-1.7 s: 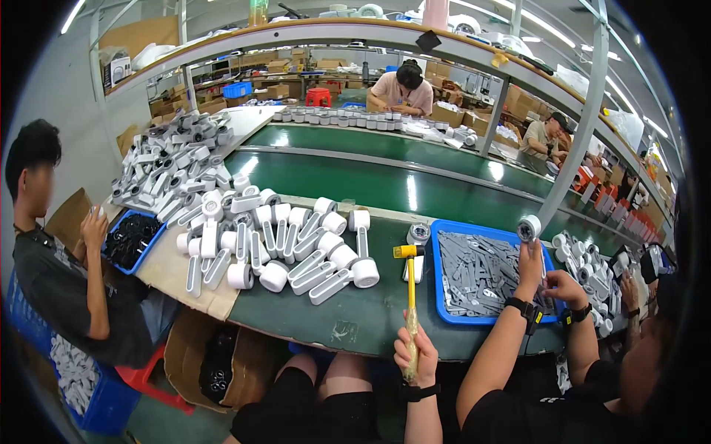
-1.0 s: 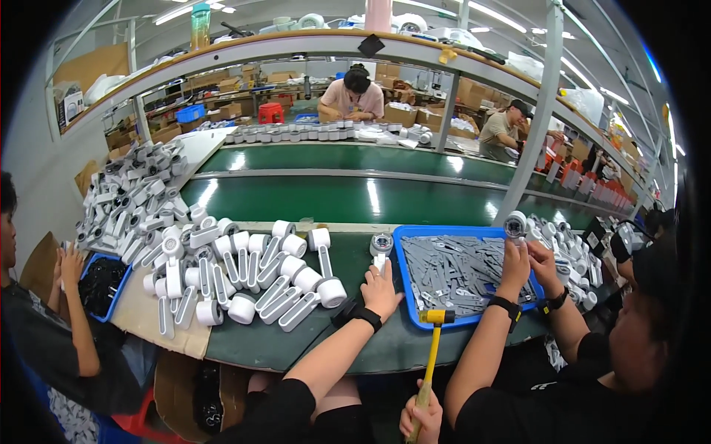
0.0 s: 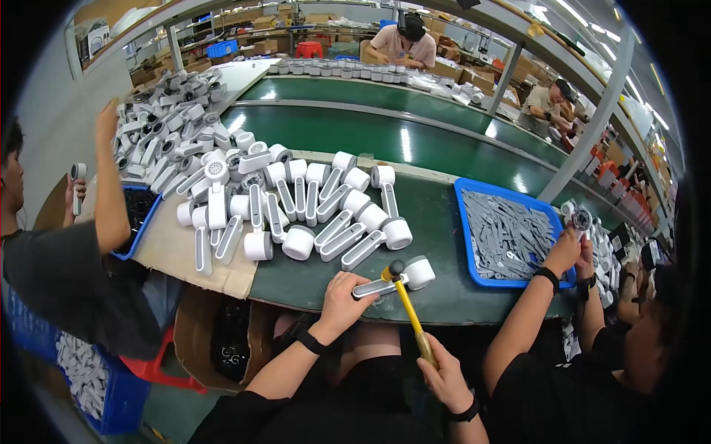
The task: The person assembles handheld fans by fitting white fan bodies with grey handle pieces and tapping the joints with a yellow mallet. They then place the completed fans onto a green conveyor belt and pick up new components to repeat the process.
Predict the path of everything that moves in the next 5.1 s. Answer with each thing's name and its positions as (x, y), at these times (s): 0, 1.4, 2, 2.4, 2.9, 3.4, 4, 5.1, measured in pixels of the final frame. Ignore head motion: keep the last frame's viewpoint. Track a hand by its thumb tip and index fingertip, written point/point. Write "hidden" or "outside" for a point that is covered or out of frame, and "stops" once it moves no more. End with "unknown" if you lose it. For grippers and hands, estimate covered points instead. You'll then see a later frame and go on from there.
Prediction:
yellow mallet: (411, 313) (418, 314) (405, 320) (398, 328) (426, 317) (441, 313) (395, 314) (367, 326)
white handheld fan: (393, 282) (386, 283) (386, 284) (390, 282) (391, 282) (387, 280) (370, 277) (371, 275)
left hand: (375, 295)/(367, 286) (367, 303)/(361, 291) (366, 303)/(361, 291) (366, 303)/(361, 291) (365, 303)/(359, 291) (360, 290)/(369, 279) (352, 296)/(347, 286) (354, 296)/(344, 289)
right hand: (421, 363)/(426, 335) (426, 370)/(431, 340) (419, 373)/(424, 344) (420, 375)/(425, 347) (437, 365)/(445, 337) (439, 367)/(450, 339) (415, 359)/(420, 330) (397, 369)/(397, 341)

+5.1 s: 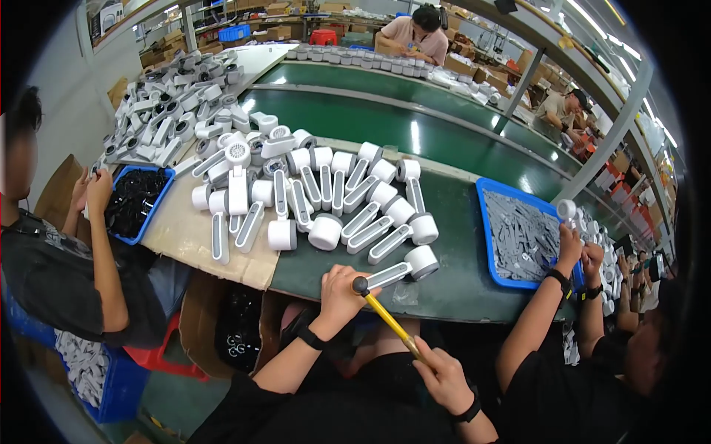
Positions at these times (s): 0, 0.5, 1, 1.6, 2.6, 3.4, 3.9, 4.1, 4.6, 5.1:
yellow mallet: (392, 322) (435, 303) (442, 308) (441, 311) (447, 253) (450, 254) (447, 252) (448, 249) stops
white handheld fan: (400, 271) (397, 273) (397, 270) (300, 171) hidden hidden hidden hidden hidden hidden
white handheld fan: (399, 239) (399, 239) (399, 239) (399, 239) (401, 225) (387, 221) (378, 218) stops
white handheld fan: (379, 226) (379, 226) (379, 226) (379, 226) (384, 209) (373, 207) stops
white handheld fan: (368, 213) (368, 213) (368, 213) (368, 213) (372, 197) (363, 193) stops
left hand: (378, 291)/(368, 282) (377, 290)/(372, 278) (375, 286)/(372, 270) (313, 196)/(304, 173) (388, 238)/(395, 198) unknown
right hand: (420, 365)/(422, 337) (444, 350)/(452, 323) (441, 357)/(453, 332) (435, 358)/(448, 334) (433, 279)/(443, 257) (438, 284)/(447, 261) (434, 282)/(443, 259) stops

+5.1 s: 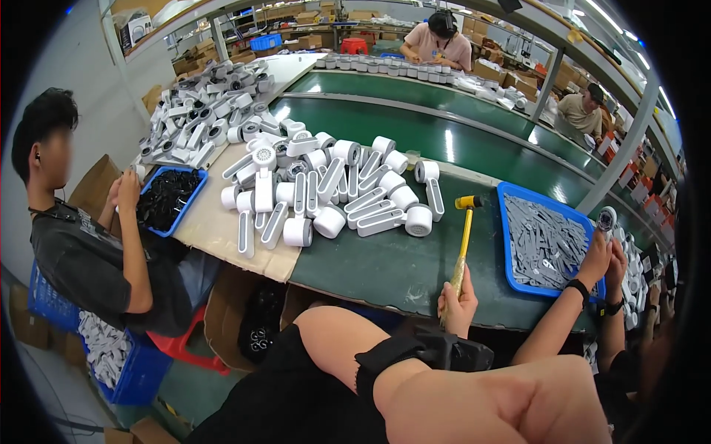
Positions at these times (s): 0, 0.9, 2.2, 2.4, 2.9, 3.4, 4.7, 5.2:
yellow mallet: (463, 248) hidden (462, 251) (460, 250) (471, 274) (510, 331) (451, 303) (456, 304)
white handheld fan: hidden hidden (486, 243) (486, 243) (486, 243) (479, 232) (429, 267) (431, 267)

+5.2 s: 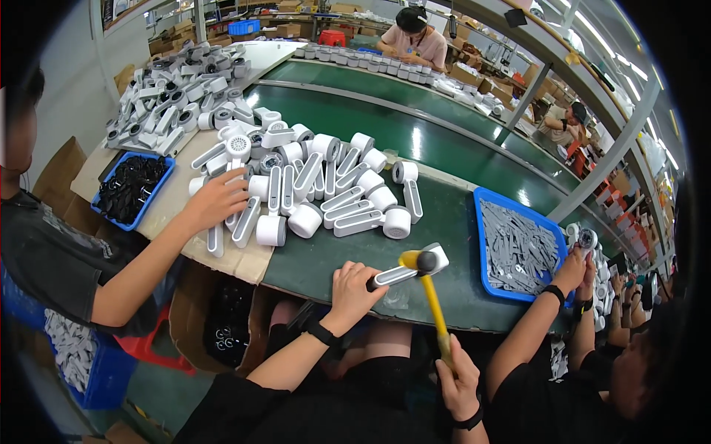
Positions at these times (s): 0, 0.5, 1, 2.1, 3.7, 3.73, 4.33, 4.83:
yellow mallet: (435, 309) (417, 312) (410, 316) (444, 302) (415, 311) (413, 309) (399, 301) (370, 312)
white handheld fan: (408, 270) (408, 270) (410, 268) (411, 271) (378, 263) (377, 264) (375, 267) (380, 264)
left hand: (384, 288)/(379, 278) (383, 289)/(378, 279) (382, 288)/(377, 278) (383, 289)/(378, 279) (358, 280)/(350, 266) (357, 281)/(349, 268) (355, 283)/(348, 271) (356, 282)/(346, 273)
right hand: (434, 363)/(444, 333) (430, 366)/(436, 337) (429, 365)/(436, 336) (447, 349)/(460, 320) (425, 366)/(438, 337) (423, 364)/(436, 334) (417, 350)/(421, 320) (398, 358)/(399, 330)

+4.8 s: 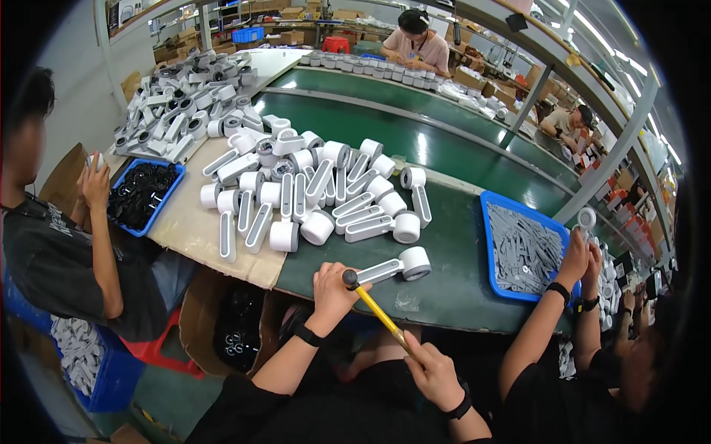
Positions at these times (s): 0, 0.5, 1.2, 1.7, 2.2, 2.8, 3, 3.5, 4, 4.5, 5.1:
yellow mallet: (382, 315) (413, 301) (434, 293) (440, 312) (431, 305) (429, 289) (429, 301) (474, 326) (436, 314) (429, 314) (424, 312)
white handheld fan: (392, 268) (390, 270) (396, 268) (325, 195) (275, 154) hidden hidden hidden (293, 156) stops
white handheld fan: hidden hidden hidden hidden hidden (491, 232) (491, 232) (462, 231) (423, 279) (406, 284) (404, 283)
left hand: (368, 286)/(358, 278) (367, 287)/(360, 275) (377, 280)/(378, 260) (302, 208)/(315, 206) (281, 162)/(279, 147) (347, 235)/(347, 220) (403, 280)/(407, 264) (456, 273)/(460, 262) (386, 286)/(386, 265) (379, 292)/(375, 279) (380, 295)/(374, 282)
right hand: (410, 360)/(411, 332) (430, 349)/(436, 320) (434, 344)/(445, 316) (432, 358)/(447, 333) (428, 354)/(443, 329) (416, 341)/(433, 315) (415, 355)/(434, 328) (447, 377)/(468, 355) (432, 364)/(448, 337) (436, 366)/(446, 339) (431, 365)/(437, 337)

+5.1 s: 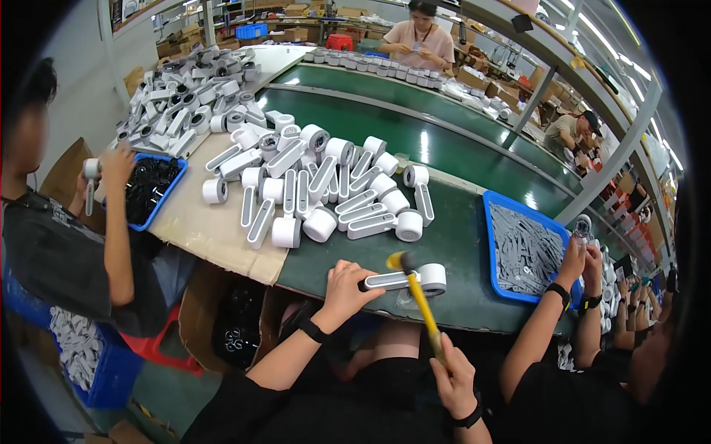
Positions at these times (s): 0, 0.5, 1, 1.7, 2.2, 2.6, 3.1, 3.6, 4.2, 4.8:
yellow mallet: (424, 310) (404, 314) (418, 310) (438, 312) (452, 310) (426, 303) (403, 306) (400, 309) (423, 301) (435, 312)
white handheld fan: (404, 281) (406, 279) (404, 280) (406, 280) (402, 279) (387, 272) (384, 270) (385, 268) (393, 264) (282, 167)
left hand: (380, 292)/(374, 280) (379, 291)/(370, 282) (379, 293)/(374, 279) (379, 292)/(374, 278) (365, 275)/(377, 272) (361, 287)/(356, 275) (363, 288)/(357, 277) (362, 288)/(355, 277) (377, 277)/(378, 259) (292, 173)/(290, 158)
right hand: (431, 364)/(437, 335) (427, 362)/(430, 332) (435, 359)/(441, 331) (447, 362)/(455, 334) (448, 364)/(461, 336) (431, 359)/(442, 330) (420, 359)/(425, 330) (419, 360)/(425, 331) (430, 349)/(439, 323) (431, 356)/(445, 332)

